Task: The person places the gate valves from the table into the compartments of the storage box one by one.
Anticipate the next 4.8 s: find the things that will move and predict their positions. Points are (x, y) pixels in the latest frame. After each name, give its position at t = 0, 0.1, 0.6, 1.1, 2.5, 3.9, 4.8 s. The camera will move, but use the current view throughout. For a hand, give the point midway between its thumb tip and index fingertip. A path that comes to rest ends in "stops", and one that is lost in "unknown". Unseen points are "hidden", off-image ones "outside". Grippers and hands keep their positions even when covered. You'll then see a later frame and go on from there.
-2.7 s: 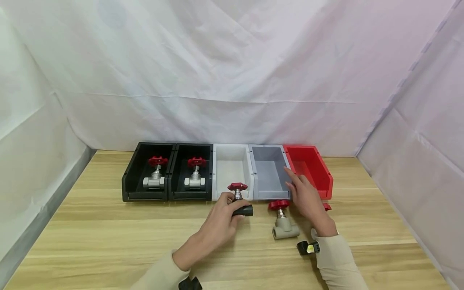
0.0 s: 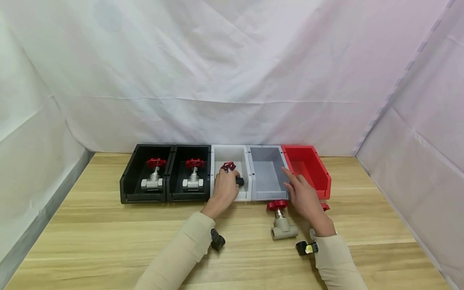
left hand: (238, 182) (238, 182) (238, 182) (238, 182) (237, 179) (215, 182) (214, 183)

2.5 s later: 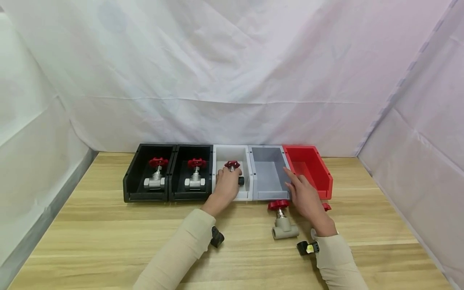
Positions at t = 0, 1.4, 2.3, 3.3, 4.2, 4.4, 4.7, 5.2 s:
left hand: (239, 179) (216, 182) stops
right hand: (285, 180) (286, 180) (286, 182) (293, 208) (276, 227) (277, 228) stops

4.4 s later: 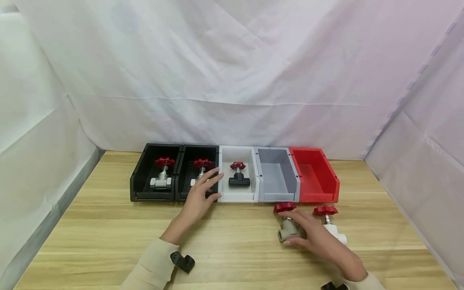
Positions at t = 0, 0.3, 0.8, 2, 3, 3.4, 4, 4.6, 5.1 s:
beige gate valve with red handwheel: (289, 226) (288, 225) (289, 225) (288, 226) (288, 223) (287, 220) (288, 216) (289, 202) (285, 192)
right hand: (283, 230) (282, 233) (282, 234) (282, 240) (283, 236) (282, 235) (283, 230) (285, 216) (280, 204)

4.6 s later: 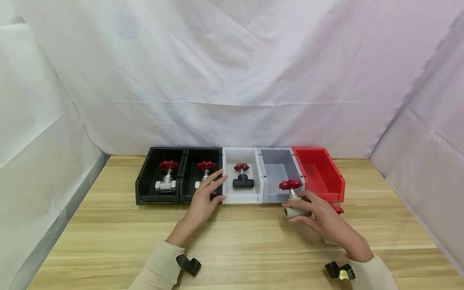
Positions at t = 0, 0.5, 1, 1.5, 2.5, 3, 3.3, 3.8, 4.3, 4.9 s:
beige gate valve with red handwheel: (294, 202) (290, 192) (284, 183) (279, 177) (277, 176) stops
right hand: (290, 216) (285, 205) (278, 196) (274, 189) (270, 185) stops

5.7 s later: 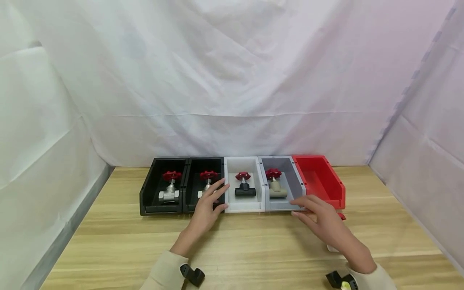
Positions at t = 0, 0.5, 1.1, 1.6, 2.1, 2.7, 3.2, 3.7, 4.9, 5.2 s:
white gate valve with red handwheel: (339, 236) (339, 236) (338, 236) (339, 236) (338, 236) (338, 236) (338, 236) (338, 237) (336, 212) (334, 205)
right hand: (294, 212) (323, 228) (336, 237) (334, 243) (331, 246) (332, 247) (333, 248) (333, 249) (331, 225) (328, 219)

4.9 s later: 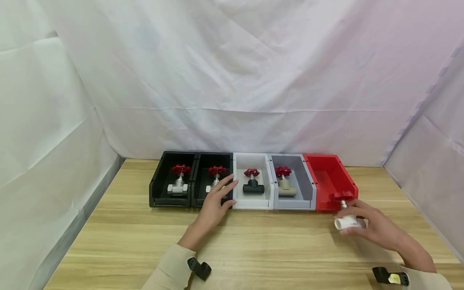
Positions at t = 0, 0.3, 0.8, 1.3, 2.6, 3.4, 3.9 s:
white gate valve with red handwheel: (347, 214) (345, 207) (340, 198) (335, 191) (324, 184) (323, 184) hidden
right hand: (341, 227) (338, 221) (335, 211) (329, 202) (321, 192) (319, 191) unknown

